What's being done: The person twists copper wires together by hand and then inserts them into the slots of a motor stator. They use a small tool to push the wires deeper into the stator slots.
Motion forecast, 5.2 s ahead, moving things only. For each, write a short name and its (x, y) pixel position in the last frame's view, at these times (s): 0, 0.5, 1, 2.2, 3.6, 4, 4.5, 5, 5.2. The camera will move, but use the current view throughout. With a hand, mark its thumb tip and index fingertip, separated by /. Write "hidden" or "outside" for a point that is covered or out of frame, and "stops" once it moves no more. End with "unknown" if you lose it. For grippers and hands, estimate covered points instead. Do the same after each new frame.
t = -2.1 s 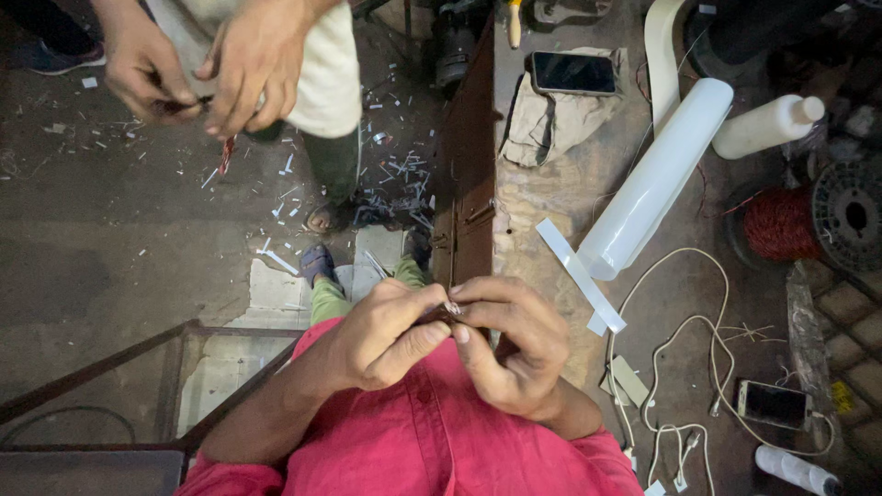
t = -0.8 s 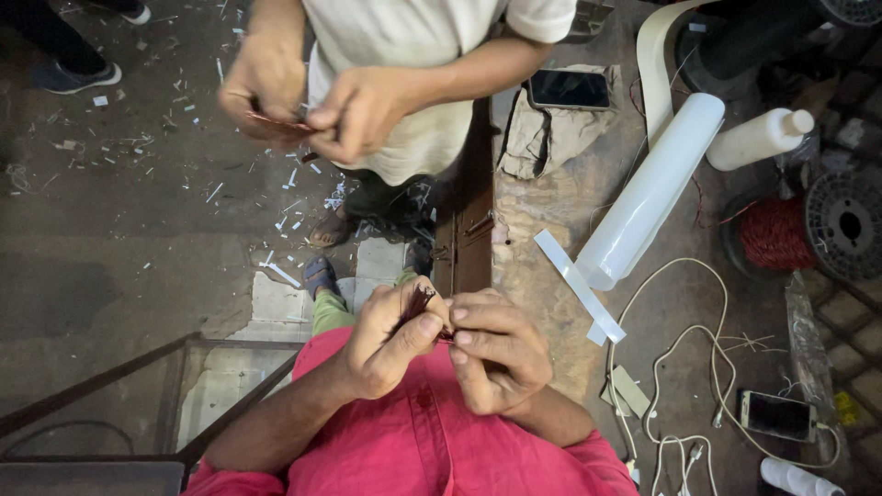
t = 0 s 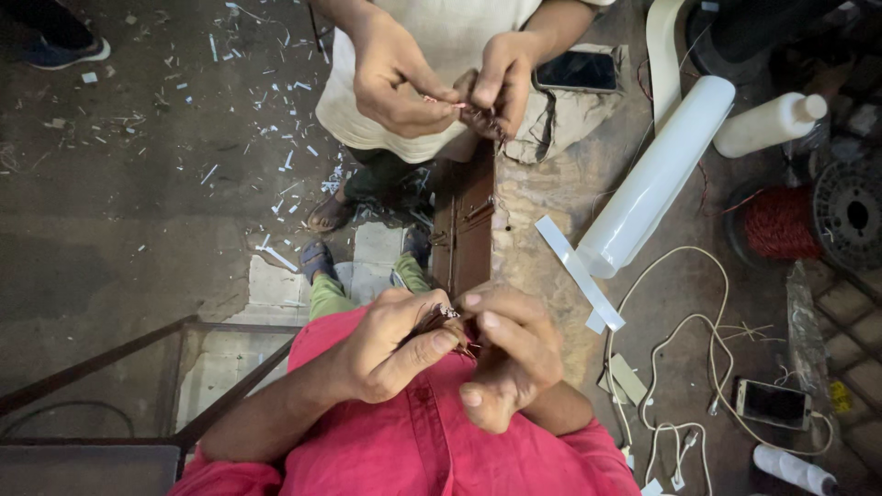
copper wire bundle with silvery tips: (434, 317) (435, 324) (437, 325) (443, 331) (437, 317) (419, 305) (421, 300) (417, 278) (403, 278)
bunch of dark copper wires: (469, 343) (468, 353) (468, 353) (473, 357) (499, 334) (489, 347) (468, 333) (456, 293) (444, 295)
left hand: (450, 340)/(441, 341) (450, 347)/(445, 346) (450, 347)/(446, 348) (458, 351)/(448, 352) (449, 341)/(447, 330) (439, 322)/(433, 329) (440, 314)/(440, 317) (434, 290)/(437, 290) (422, 291)/(427, 293)
right hand: (472, 391)/(490, 314) (478, 405)/(490, 326) (480, 410)/(486, 324) (491, 419)/(493, 317) (468, 323)/(466, 311) (460, 327)/(465, 319) (456, 356)/(466, 289) (456, 273)/(456, 267) (443, 275)/(446, 276)

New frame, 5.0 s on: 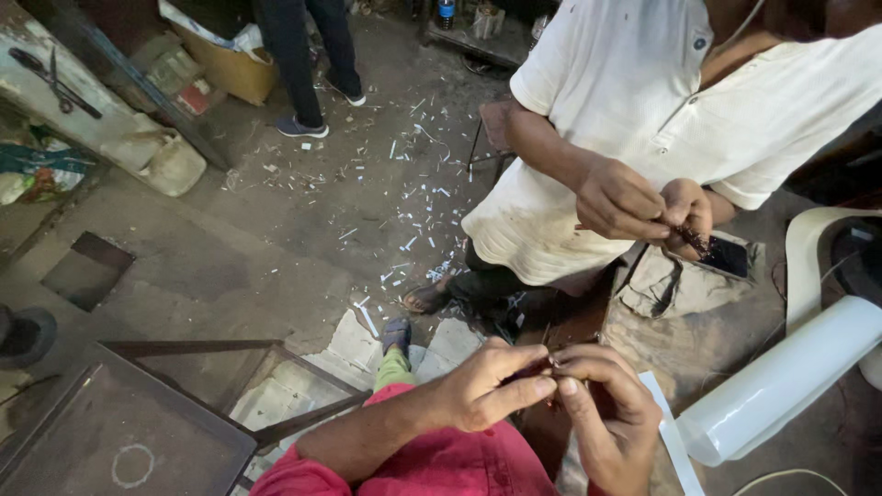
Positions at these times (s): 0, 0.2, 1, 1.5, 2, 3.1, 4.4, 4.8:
copper wire bundle with silvery tips: (531, 369) (521, 363) (496, 382) (502, 378) (520, 387) stops
bunch of dark copper wires: (558, 397) (548, 394) (529, 418) (532, 414) (553, 430) (534, 421) (549, 430) (540, 427)
left hand: (544, 384)/(543, 387) (536, 380)/(536, 385) (515, 400)/(502, 406) (518, 397)/(507, 408) (531, 410)/(526, 417) (523, 404)/(514, 407) stops
right hand: (563, 379)/(565, 374) (553, 375)/(555, 377) (540, 403)/(540, 407) (539, 419)/(546, 410) (534, 449)/(554, 385) (546, 416)/(549, 412) (543, 454)/(563, 391) (555, 422)/(551, 412)

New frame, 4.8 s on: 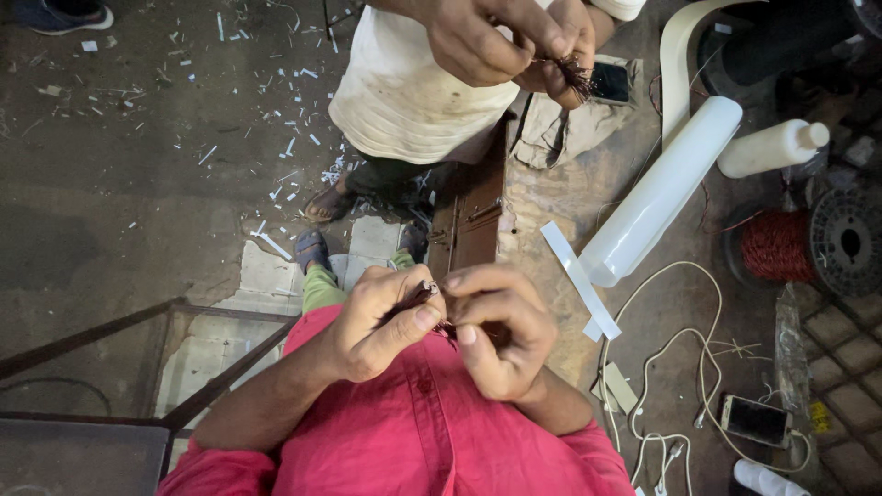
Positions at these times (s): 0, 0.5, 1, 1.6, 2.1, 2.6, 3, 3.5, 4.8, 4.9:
copper wire bundle with silvery tips: (418, 295) (423, 300) (420, 299) (429, 304) (434, 308) (420, 300) (424, 304) (432, 311) (439, 317) (439, 316)
bunch of dark copper wires: (452, 332) (466, 331) (451, 335) (471, 335) (491, 320) (478, 334) (464, 337) (465, 341) stops
left hand: (435, 313)/(425, 325) (439, 319)/(424, 326) (436, 315)/(428, 326) (443, 323)/(443, 324) (451, 328)/(439, 322) (435, 314)/(430, 324) (439, 320)/(432, 329) (445, 327)/(441, 331) (452, 335)/(442, 335) (452, 335)/(442, 334)
right hand: (466, 323)/(460, 313) (464, 336)/(462, 299) (465, 324)/(464, 317) (468, 347)/(474, 305) (457, 314)/(460, 303) (463, 324)/(465, 319) (466, 354)/(479, 300) (467, 386)/(482, 307) (472, 394)/(487, 309) (471, 392)/(483, 304)

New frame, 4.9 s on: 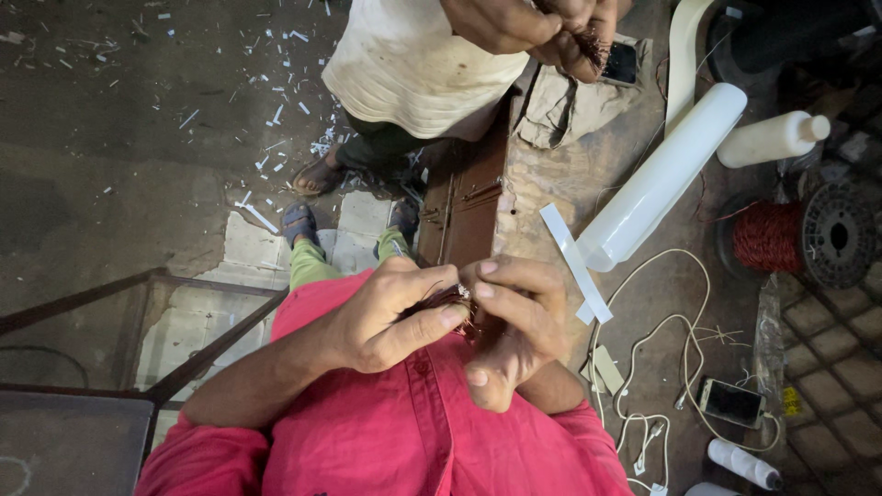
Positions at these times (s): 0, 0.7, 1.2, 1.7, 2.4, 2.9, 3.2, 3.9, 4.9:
copper wire bundle with silvery tips: (444, 296) (444, 298) (445, 299) (444, 300) (445, 299) (445, 298) (445, 295) (422, 286) (434, 296)
bunch of dark copper wires: (474, 328) (474, 328) (475, 328) (474, 329) (475, 328) (474, 327) (476, 311) (462, 314) (476, 326)
left hand: (457, 315)/(445, 314) (458, 317)/(446, 322) (458, 318)/(449, 322) (456, 319)/(453, 317) (456, 318)/(444, 320) (457, 316)/(452, 316) (459, 314)/(457, 308) (441, 302)/(433, 311) (451, 314)/(441, 320)
right hand: (475, 374)/(489, 285) (476, 371)/(493, 291) (475, 369)/(491, 294) (474, 374)/(487, 287) (481, 365)/(493, 290) (474, 367)/(490, 288) (478, 321)/(488, 280) (473, 317)/(492, 293) (461, 323)/(475, 295)

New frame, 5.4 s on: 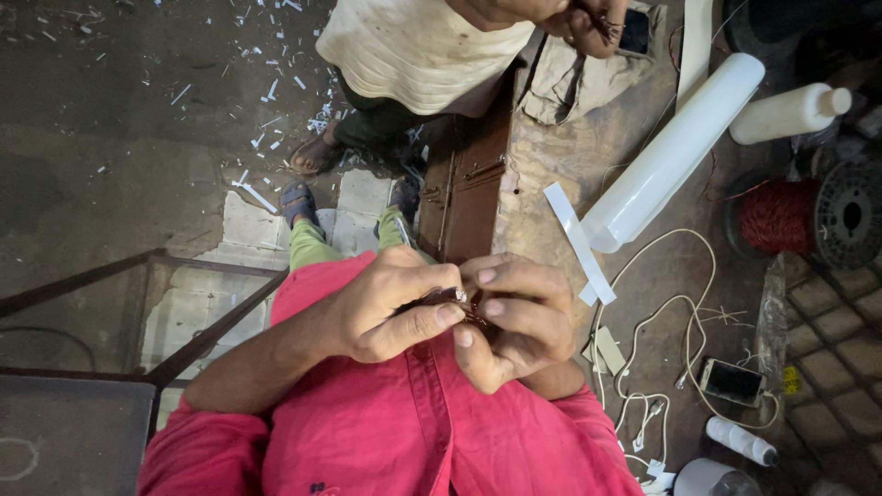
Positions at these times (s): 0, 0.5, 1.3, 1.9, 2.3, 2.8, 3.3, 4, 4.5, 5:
bunch of dark copper wires: (475, 314) (475, 354) (483, 374) (488, 378) (483, 376) (481, 373) (479, 367) stops
left hand: (454, 318)/(447, 313) (463, 356)/(454, 336) (469, 383)/(458, 357) (469, 386)/(462, 359) (467, 382)/(465, 359) (471, 386)/(456, 362) (465, 384)/(459, 361) (464, 380)/(458, 359) (461, 379)/(449, 357) (462, 377)/(457, 357)
right hand: (460, 323)/(497, 304) (453, 353)/(489, 336) (452, 372)/(478, 379) (447, 379)/(482, 389) (448, 382)/(492, 381) (456, 400)/(491, 374) (455, 380)/(499, 373) (459, 377)/(492, 369) (456, 367)/(494, 357) (452, 365)/(492, 363)

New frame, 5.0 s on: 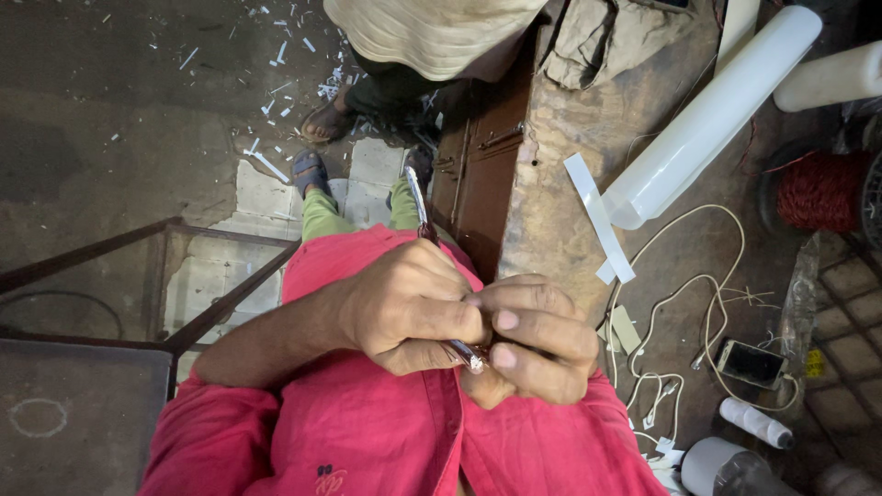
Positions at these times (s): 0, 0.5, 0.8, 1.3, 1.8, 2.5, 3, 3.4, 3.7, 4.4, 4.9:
left hand: (473, 361)/(468, 340) (476, 365)/(477, 340) (476, 361)/(475, 338) (477, 362)/(482, 337) (476, 364)/(487, 335) (477, 365)/(478, 339) (478, 366)/(476, 342) (476, 366)/(466, 341) (476, 366)/(476, 340) (473, 366)/(474, 342) (474, 363)/(483, 334)
right hand: (463, 349)/(506, 348) (461, 368)/(500, 357) (452, 366)/(490, 364) (455, 365)/(488, 363) (455, 368)/(492, 362) (460, 371)/(495, 357) (465, 370)/(496, 359) (466, 355)/(504, 349) (461, 352)/(495, 350) (470, 346)/(509, 350) (475, 354)/(497, 319)

